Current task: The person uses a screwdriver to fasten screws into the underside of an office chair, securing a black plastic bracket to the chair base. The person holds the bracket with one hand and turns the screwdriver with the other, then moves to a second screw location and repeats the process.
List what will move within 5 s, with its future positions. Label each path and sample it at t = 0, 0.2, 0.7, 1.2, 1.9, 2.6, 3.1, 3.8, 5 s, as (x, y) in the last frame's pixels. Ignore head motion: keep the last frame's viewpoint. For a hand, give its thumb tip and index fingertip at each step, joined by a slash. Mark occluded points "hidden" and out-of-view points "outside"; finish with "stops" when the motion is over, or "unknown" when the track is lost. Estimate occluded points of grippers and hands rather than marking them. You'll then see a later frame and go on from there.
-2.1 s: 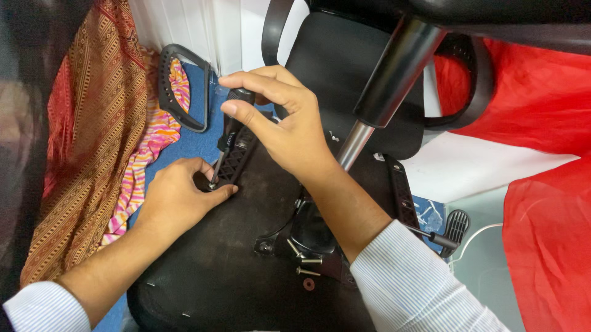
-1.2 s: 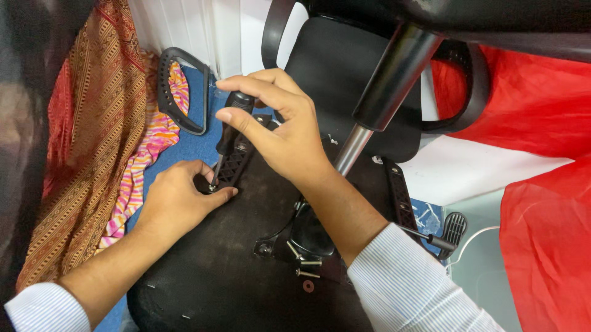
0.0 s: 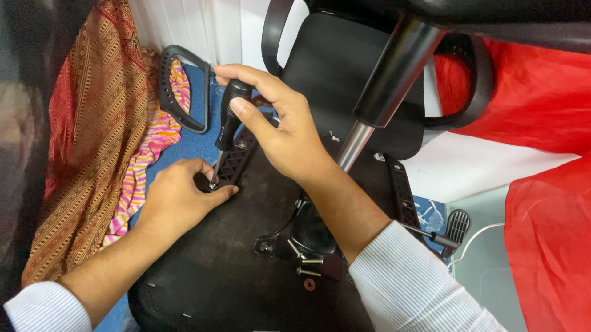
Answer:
right hand: (230, 106)/(223, 76) (227, 114)/(224, 76) (231, 106)/(228, 83) (227, 107)/(226, 80) (232, 101)/(223, 66) (223, 119)/(224, 82) (228, 119)/(224, 82) (232, 106)/(221, 75) (231, 109)/(226, 77)

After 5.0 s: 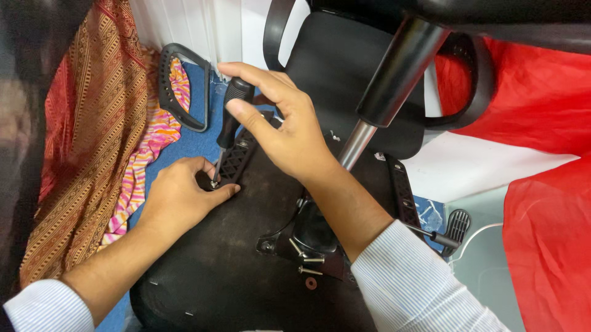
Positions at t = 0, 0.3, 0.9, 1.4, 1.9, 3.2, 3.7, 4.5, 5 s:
right hand: (232, 107)/(227, 75) (236, 104)/(231, 64) (235, 102)/(230, 73) (236, 104)/(226, 68) (230, 106)/(220, 64) (219, 122)/(217, 77) (221, 132)/(219, 86) (227, 118)/(213, 71) (224, 118)/(211, 76)

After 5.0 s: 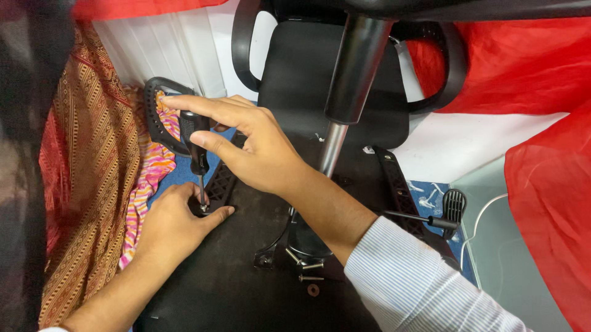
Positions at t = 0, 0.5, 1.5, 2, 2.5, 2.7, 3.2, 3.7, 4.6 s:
right hand: (196, 141)/(175, 104) (194, 142)/(180, 104) (193, 147)/(182, 108) (192, 147)/(178, 104) (193, 145)/(176, 109) (192, 147)/(183, 107) (197, 148)/(185, 113) (193, 145)/(182, 107) (195, 134)/(180, 98)

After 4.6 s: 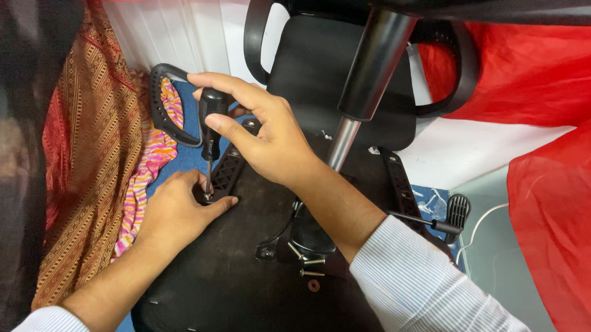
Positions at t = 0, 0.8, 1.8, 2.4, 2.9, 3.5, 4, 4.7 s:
right hand: (208, 121)/(196, 84) (205, 136)/(199, 92) (202, 131)/(192, 88) (206, 132)/(195, 92) (212, 131)/(198, 91) (212, 130)/(203, 89) (212, 125)/(204, 88) (216, 114)/(209, 78)

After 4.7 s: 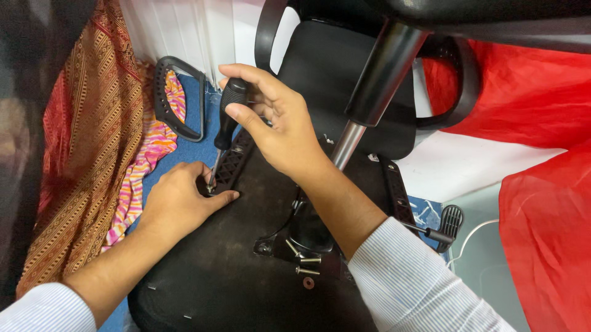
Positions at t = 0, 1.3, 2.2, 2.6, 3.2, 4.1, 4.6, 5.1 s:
black-handled screwdriver: (226, 127) (225, 131) (219, 129) (214, 130) (214, 129) (220, 126) stops
left hand: (234, 199)/(203, 189) (232, 200)/(202, 191) (232, 176)/(221, 155) (210, 99)/(223, 76) (236, 107)/(211, 85) (230, 126)/(232, 97) (240, 134)/(228, 112) (239, 132)/(213, 114)
right hand: (227, 108)/(223, 73) (222, 117)/(219, 80) (219, 116)/(214, 71) (225, 99)/(214, 66) (218, 110)/(213, 67) (232, 99)/(222, 75) (223, 105)/(222, 70) (214, 116)/(219, 76)

